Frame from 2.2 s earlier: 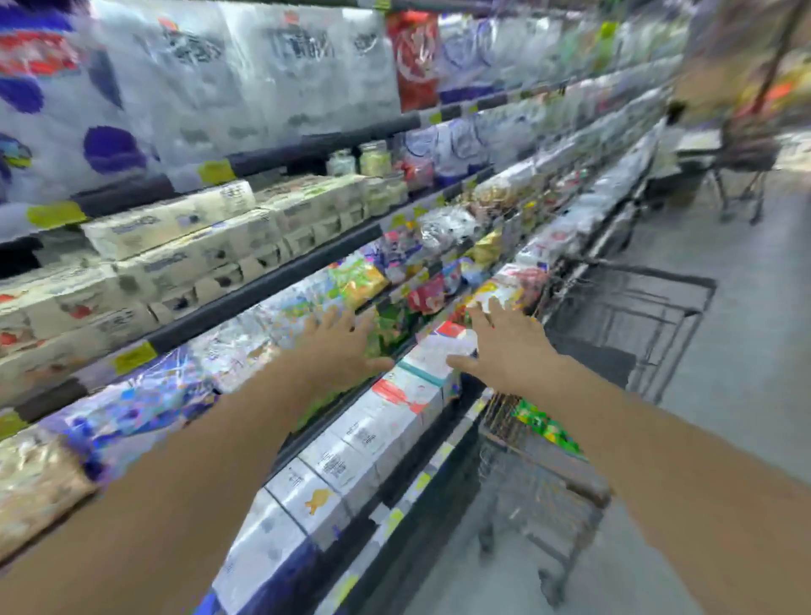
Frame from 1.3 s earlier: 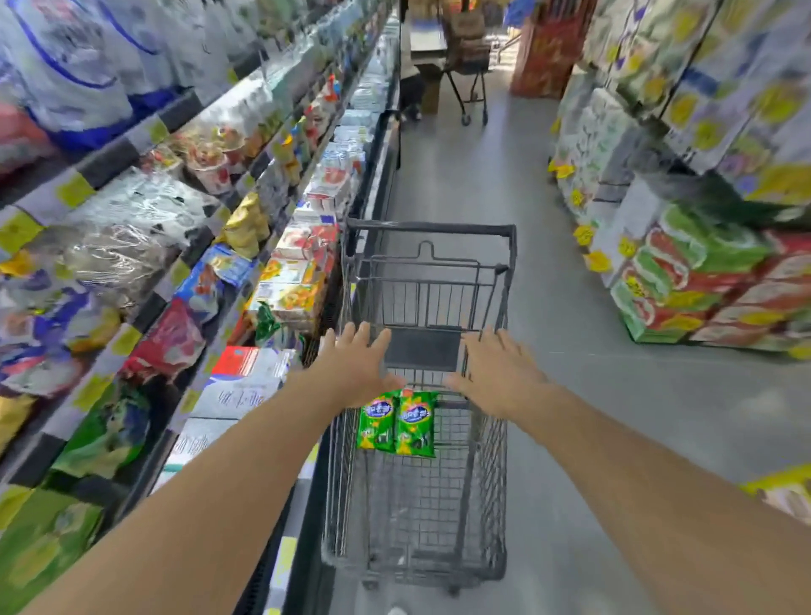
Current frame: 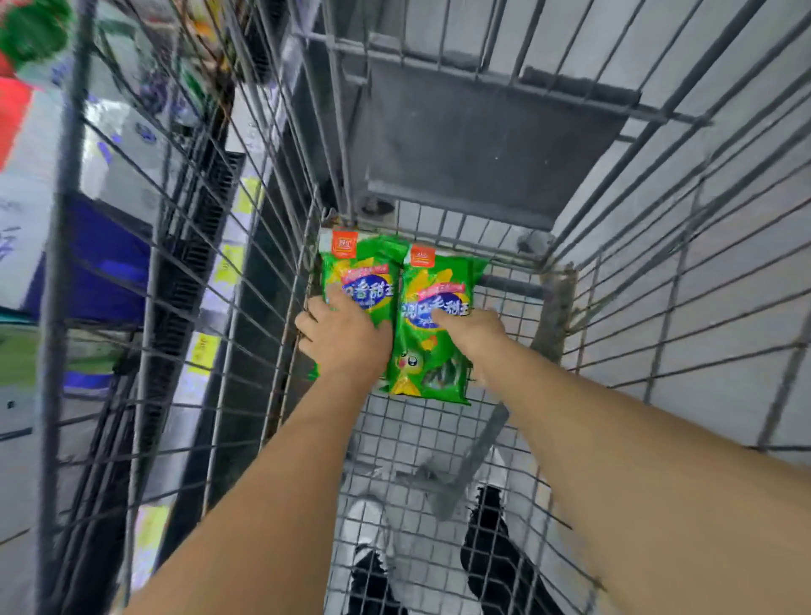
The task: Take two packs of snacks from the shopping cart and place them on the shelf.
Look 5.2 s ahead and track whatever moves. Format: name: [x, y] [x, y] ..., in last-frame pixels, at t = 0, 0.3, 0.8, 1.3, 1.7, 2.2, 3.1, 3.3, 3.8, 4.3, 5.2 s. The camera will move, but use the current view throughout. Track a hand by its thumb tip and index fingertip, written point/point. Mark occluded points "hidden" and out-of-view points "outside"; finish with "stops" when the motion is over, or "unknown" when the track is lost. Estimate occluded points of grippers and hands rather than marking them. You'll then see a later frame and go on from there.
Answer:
green sausage snack pack: [359, 302] [389, 329] [405, 357] hidden hidden hidden hidden hidden hidden hidden hidden
green sausage snack pack: [433, 323] [464, 332] [483, 356] hidden hidden hidden hidden hidden hidden hidden hidden
left hand: [384, 325]/[328, 292] [399, 331]/[344, 319] [434, 364]/[394, 350] unknown
right hand: [431, 310]/[460, 321] [443, 338]/[476, 331] [455, 365]/[502, 347] unknown

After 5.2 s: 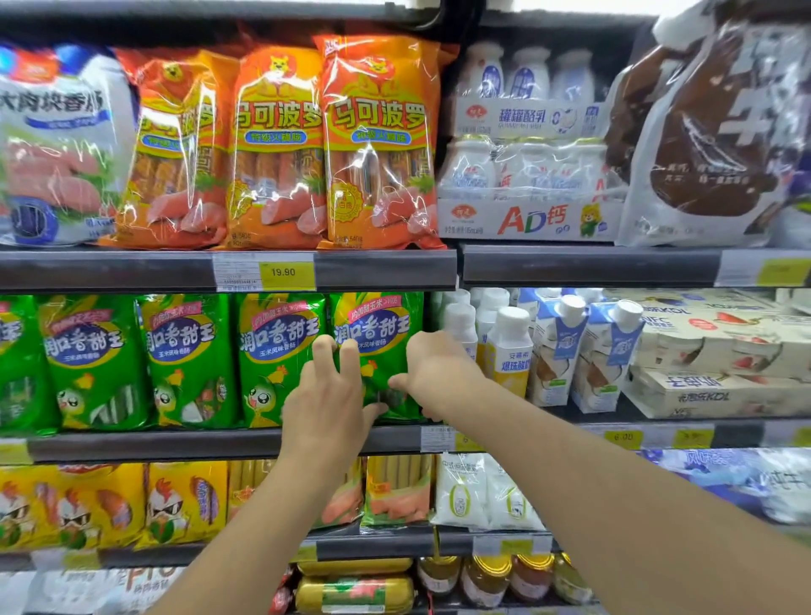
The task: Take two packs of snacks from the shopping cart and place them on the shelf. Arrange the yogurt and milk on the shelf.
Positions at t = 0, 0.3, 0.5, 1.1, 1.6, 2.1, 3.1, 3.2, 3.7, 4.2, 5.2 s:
white and yellow yogurt bottle: [459, 332] [459, 332] [459, 332] [460, 349] [463, 353] [490, 348] [508, 360] stops
white and yellow yogurt bottle: [509, 354] [509, 354] [509, 354] [516, 359] [521, 356] [555, 334] [555, 334] [555, 334] [555, 334] [555, 334] [517, 366]
left hand: [386, 402]/[346, 344] [364, 420]/[339, 389] [355, 437]/[337, 416] [486, 375]/[439, 336] [485, 379]/[441, 354] [512, 368]/[487, 342] [592, 328]/[551, 294] [591, 331]/[551, 297] [593, 334]/[554, 304] [593, 333]/[549, 297] [507, 347]/[514, 307]
right hand: [392, 376]/[417, 376] [406, 377]/[413, 385] [401, 390]/[417, 391] [503, 400]/[523, 411] [497, 391]/[528, 408] [592, 394]/[607, 398] [589, 382]/[610, 387] [588, 381]/[610, 384] [586, 379]/[610, 387] [590, 381]/[614, 389] [594, 403]/[621, 401]

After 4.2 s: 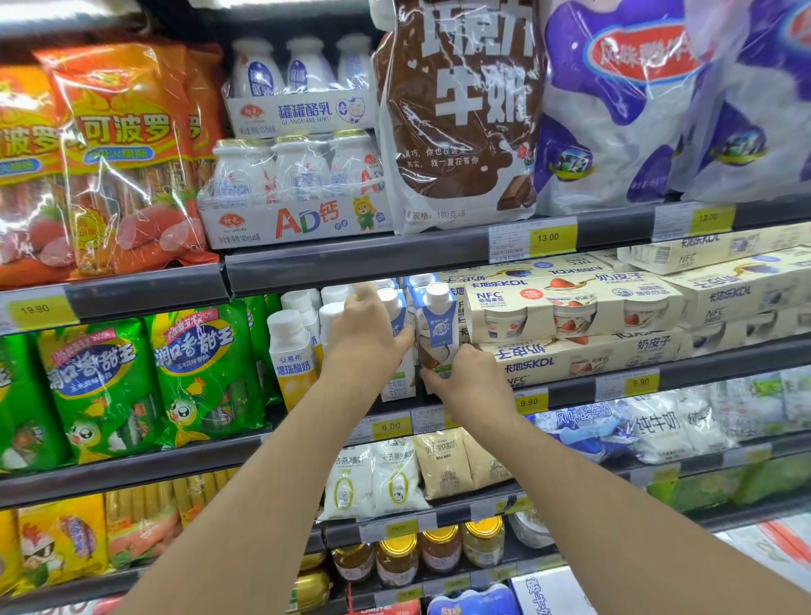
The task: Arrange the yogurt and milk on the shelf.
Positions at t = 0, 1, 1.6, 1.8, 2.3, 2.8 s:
white and yellow yogurt bottle: [331, 327] [344, 361] stops
left hand: [409, 320]/[368, 289] [332, 345]/[344, 302] [306, 368]/[287, 303] [302, 374]/[294, 312] [302, 371]/[297, 313] [278, 404]/[252, 334]
right hand: [423, 365]/[451, 368] [431, 386]/[464, 378] [429, 387]/[462, 380] [433, 389]/[465, 386] [434, 388]/[461, 387] [428, 393]/[468, 380]

